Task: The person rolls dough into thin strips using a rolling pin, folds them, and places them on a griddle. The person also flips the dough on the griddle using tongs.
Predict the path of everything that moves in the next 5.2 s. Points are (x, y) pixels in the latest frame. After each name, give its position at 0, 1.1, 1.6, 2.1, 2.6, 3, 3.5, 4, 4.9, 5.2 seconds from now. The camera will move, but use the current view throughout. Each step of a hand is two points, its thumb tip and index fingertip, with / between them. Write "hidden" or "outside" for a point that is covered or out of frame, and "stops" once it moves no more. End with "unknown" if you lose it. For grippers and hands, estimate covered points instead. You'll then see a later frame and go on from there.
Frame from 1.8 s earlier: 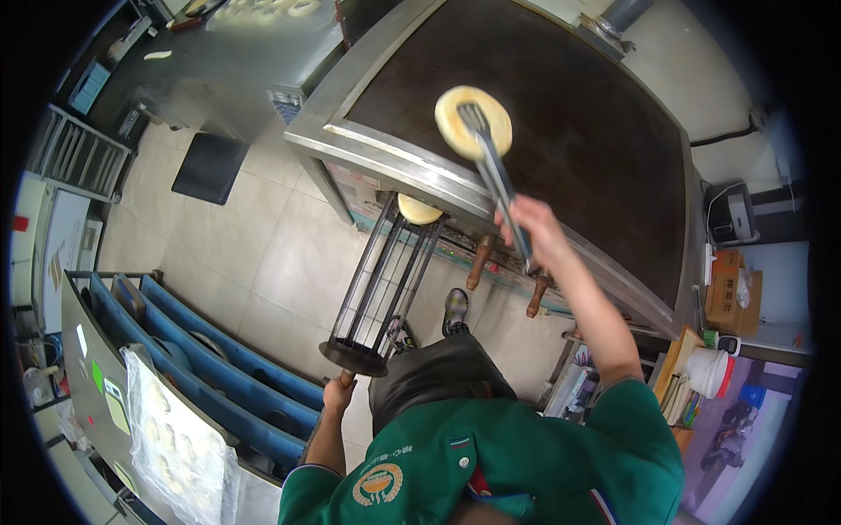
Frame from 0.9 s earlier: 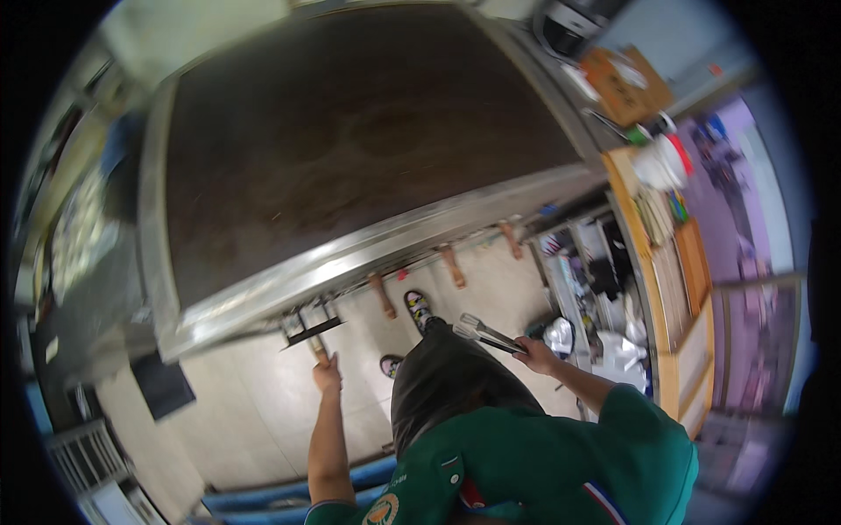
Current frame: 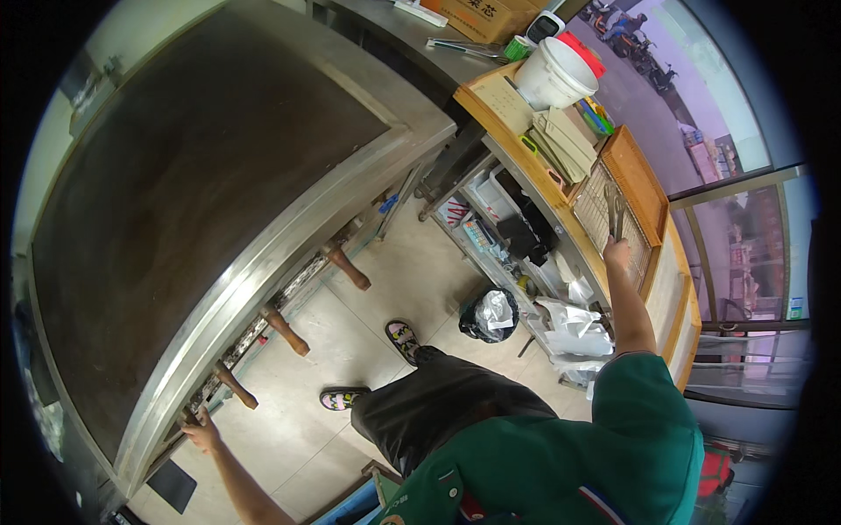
left hand: (203, 407)/(181, 423) (351, 489)/(349, 492) (290, 514)/(295, 518) (249, 512)/(251, 510) outside outside unknown
right hand: (608, 236)/(619, 241) (518, 164)/(523, 153) (280, 498)/(267, 491) outside/(178, 524) (97, 467)/(77, 441) (94, 470)/(76, 447) unknown

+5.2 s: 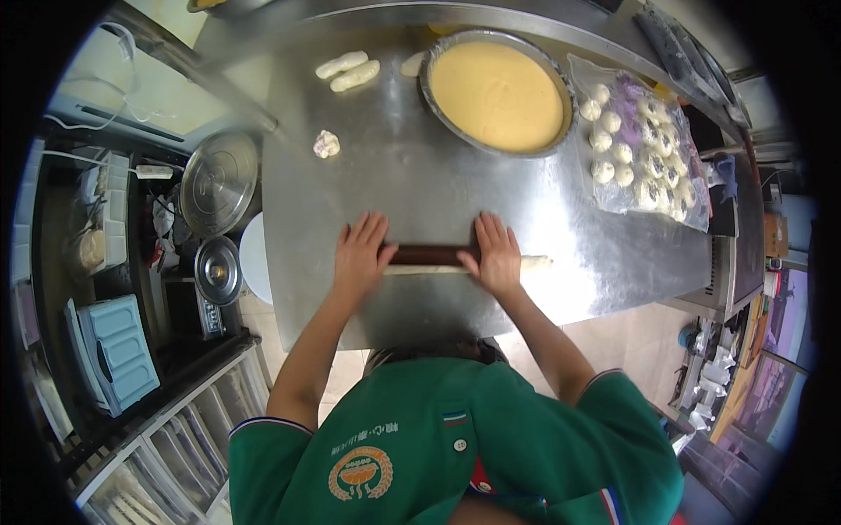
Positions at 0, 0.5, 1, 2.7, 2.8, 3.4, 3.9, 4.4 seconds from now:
dark wooden rolling pin: (430, 255) (430, 231) (432, 262) (501, 248) (501, 248) (513, 257) (523, 246) (518, 299)
long dough strip: (447, 269) (454, 260) (439, 252) (479, 272) (474, 273) (475, 277) (476, 266) (471, 266)
left hand: (394, 249)/(384, 219) (400, 212)/(394, 180) (397, 247)/(379, 211) (441, 249)/(442, 216) (436, 256)/(438, 223) (475, 240)/(470, 210) (480, 258)/(481, 220) (469, 310)/(482, 285)
right hand: (457, 251)/(480, 214) (463, 222)/(471, 189) (436, 252)/(460, 209) (500, 254)/(503, 215) (509, 259)/(507, 225) (531, 246)/(538, 231) (531, 258)/(537, 228) (531, 309)/(542, 276)

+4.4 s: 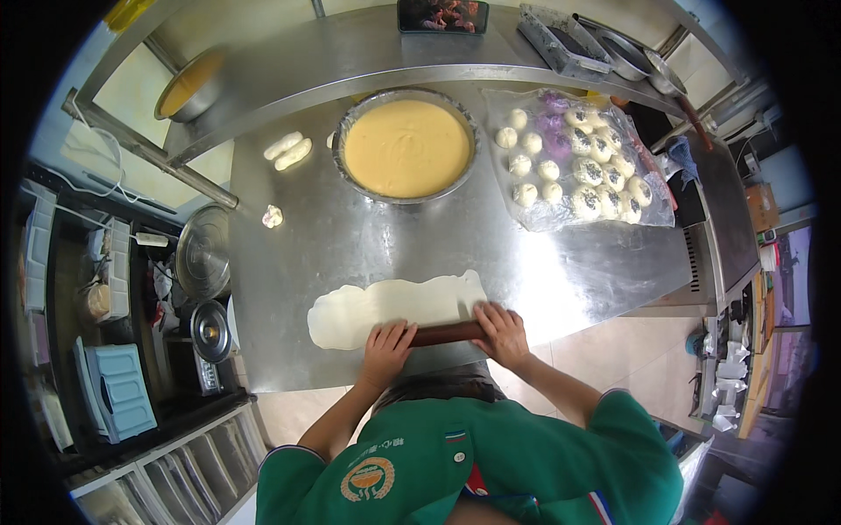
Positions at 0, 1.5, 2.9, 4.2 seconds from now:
dark wooden rolling pin: (444, 333) (367, 333) (423, 250) (409, 249)
long dough strip: (401, 308) (387, 310) (407, 309) (461, 295)
left hand: (411, 350)/(415, 325) (331, 325)/(312, 293) (399, 271)/(408, 243) (524, 311)/(518, 272)
right hand: (474, 343)/(477, 310) (361, 346)/(348, 325) (487, 302)/(500, 291) (594, 279)/(596, 276)

